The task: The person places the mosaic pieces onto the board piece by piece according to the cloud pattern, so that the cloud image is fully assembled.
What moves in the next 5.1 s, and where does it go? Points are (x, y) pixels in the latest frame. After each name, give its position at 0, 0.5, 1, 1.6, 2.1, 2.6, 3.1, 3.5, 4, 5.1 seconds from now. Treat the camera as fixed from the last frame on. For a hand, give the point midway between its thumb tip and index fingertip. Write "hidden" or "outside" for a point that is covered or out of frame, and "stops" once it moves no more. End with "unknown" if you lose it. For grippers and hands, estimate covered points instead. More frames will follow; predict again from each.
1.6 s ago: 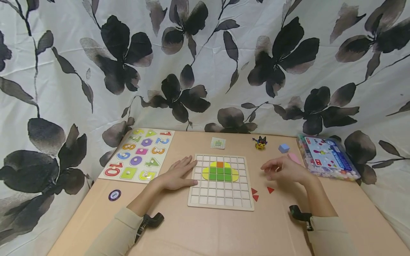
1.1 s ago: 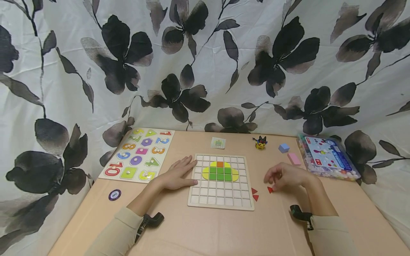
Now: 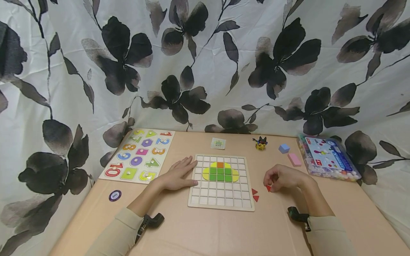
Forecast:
red triangle mosaic piece: (269, 188) (265, 185) (252, 174) (237, 171) (226, 172) (218, 173) (214, 182) (212, 186) stops
right hand: (268, 189) (265, 186) (253, 175) (236, 173) (225, 173) (217, 176) (212, 185) (211, 188) (211, 188) (217, 173)

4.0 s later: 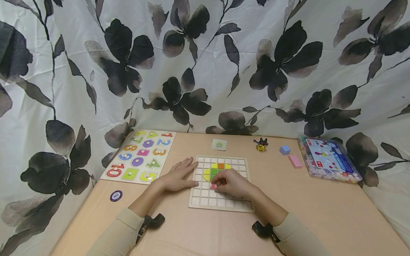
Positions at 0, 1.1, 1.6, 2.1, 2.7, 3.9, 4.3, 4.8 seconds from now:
red triangle mosaic piece: (255, 193) (255, 193) (255, 193) (255, 193) (255, 193) (255, 190) (256, 189) (254, 184)
right hand: (211, 189) (218, 174) (231, 168) (241, 173) (250, 182) (254, 191) (255, 190) (254, 185)

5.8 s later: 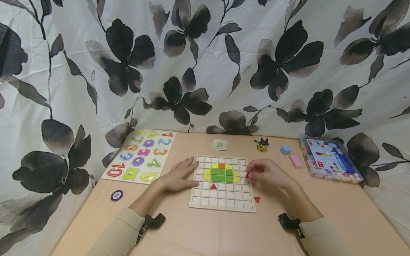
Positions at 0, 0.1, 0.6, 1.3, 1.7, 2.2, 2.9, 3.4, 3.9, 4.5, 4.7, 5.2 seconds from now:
red triangle mosaic piece: (247, 176) (246, 175) (236, 174) (225, 180) (222, 184) stops
right hand: (246, 175) (245, 175) (236, 177) (224, 182) (221, 187) (221, 190) (220, 190) (222, 184) (233, 176) (251, 181) (253, 188) (257, 199)

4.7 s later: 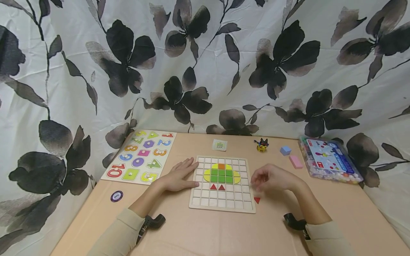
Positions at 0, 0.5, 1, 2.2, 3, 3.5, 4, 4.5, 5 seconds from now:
red triangle mosaic piece: (258, 200) (258, 200) (257, 200) (257, 193) (258, 192) (257, 191) (254, 183) (244, 178) (237, 177)
right hand: (254, 189) (257, 199) (257, 201) (256, 197) (257, 195) (257, 192) (254, 183) (243, 180) (237, 181)

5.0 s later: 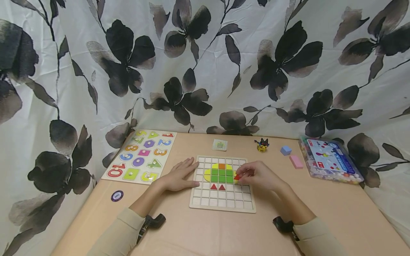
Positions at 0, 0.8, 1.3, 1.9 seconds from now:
red triangle mosaic piece: (237, 177) (231, 182) (230, 188) hidden
right hand: (237, 181) (229, 186) (228, 190) unknown

